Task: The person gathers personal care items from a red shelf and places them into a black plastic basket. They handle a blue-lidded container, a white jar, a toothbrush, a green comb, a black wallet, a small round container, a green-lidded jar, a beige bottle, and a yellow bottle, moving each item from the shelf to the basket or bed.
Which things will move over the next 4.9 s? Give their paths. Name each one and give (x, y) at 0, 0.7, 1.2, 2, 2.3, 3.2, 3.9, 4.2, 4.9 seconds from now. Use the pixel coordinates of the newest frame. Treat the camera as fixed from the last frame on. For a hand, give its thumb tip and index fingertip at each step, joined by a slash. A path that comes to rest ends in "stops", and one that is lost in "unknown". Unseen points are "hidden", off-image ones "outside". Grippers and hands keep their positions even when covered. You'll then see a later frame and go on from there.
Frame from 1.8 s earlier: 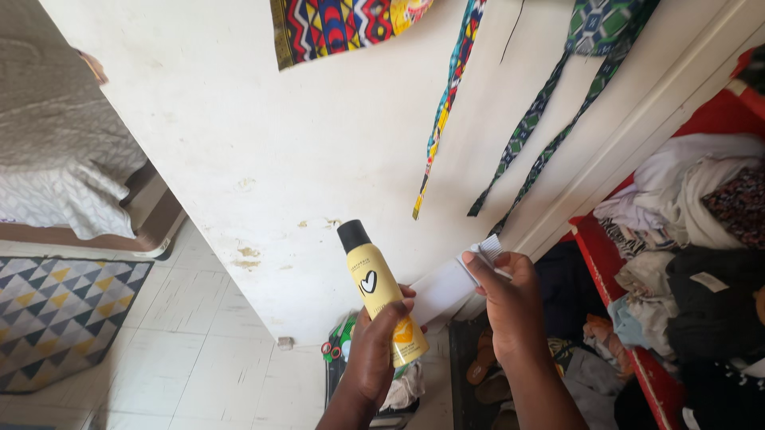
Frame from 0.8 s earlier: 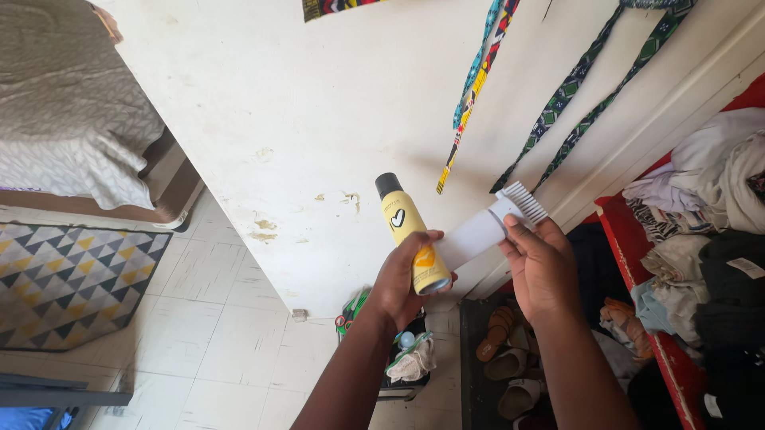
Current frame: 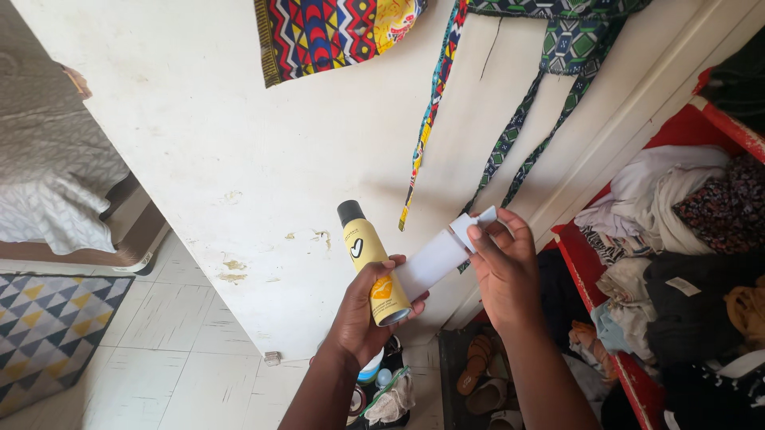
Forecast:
yellow spray can with black cap: (372, 263) (364, 281) (376, 283) (376, 281) (390, 291) (392, 288) (371, 276) (353, 270) (357, 271)
translucent white plastic bottle: (430, 263) (428, 278) (440, 284) (439, 279) (453, 292) (455, 294) (429, 287) (440, 281) (444, 270)
white comb applicator cap: (473, 227) (477, 235) (481, 252) (492, 234) (497, 253) (505, 259) (526, 332) (490, 343) (497, 354)
left hand: (387, 266)/(402, 262) (378, 277)/(398, 277) (396, 286)/(408, 284) (393, 279)/(406, 281) (412, 294)/(417, 290) (414, 288)/(418, 294) (372, 277)/(402, 279) (360, 263)/(394, 249) (370, 274)/(401, 261)
right hand: (479, 232)/(491, 208) (495, 237)/(491, 210) (505, 238)/(517, 211) (496, 243)/(508, 224) (513, 237)/(524, 219) (547, 227)/(528, 227) (503, 286)/(478, 235) (452, 320)/(448, 261) (452, 314)/(460, 242)

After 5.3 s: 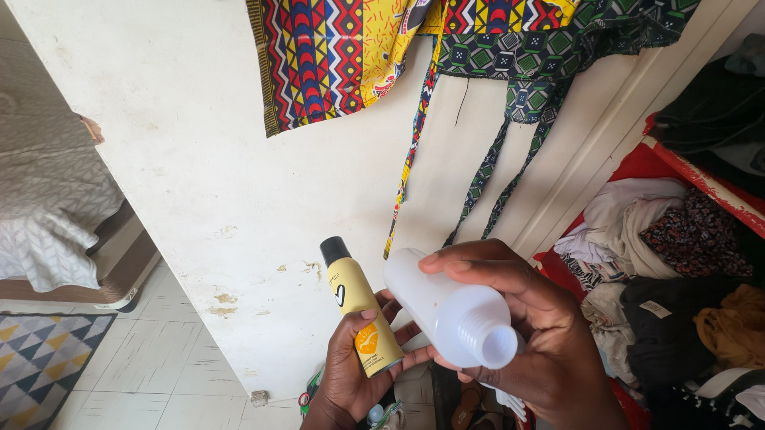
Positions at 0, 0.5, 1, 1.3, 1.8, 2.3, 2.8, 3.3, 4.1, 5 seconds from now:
yellow spray can with black cap: (359, 307) (357, 306) (363, 304) (366, 301) (363, 306) (374, 310) (373, 310) (358, 297) (352, 298) (360, 302)
translucent white plastic bottle: (445, 307) (444, 310) (439, 291) (440, 283) (433, 285) (453, 306) (451, 306) (435, 310) (431, 313) (438, 318)
white comb applicator cap: (509, 401) (509, 405) (485, 337) (485, 330) (501, 277) (524, 267) (518, 269) (503, 297) (512, 300) (507, 307)
left hand: (370, 309)/(396, 294) (369, 309)/(396, 291) (383, 310)/(400, 283) (399, 311)/(396, 288) (389, 305)/(394, 294) (406, 310)/(403, 306) (404, 308)/(404, 305) (394, 317)/(393, 295) (390, 317)/(382, 298) (393, 329)/(392, 301)
right hand: (455, 372)/(456, 273) (453, 370)/(456, 278) (464, 270)/(453, 249) (466, 266)/(459, 250) (533, 251)/(520, 242) (565, 243)/(547, 239) (548, 246)/(527, 239) (513, 277)/(524, 255) (500, 316)/(493, 273) (511, 266)/(498, 255)

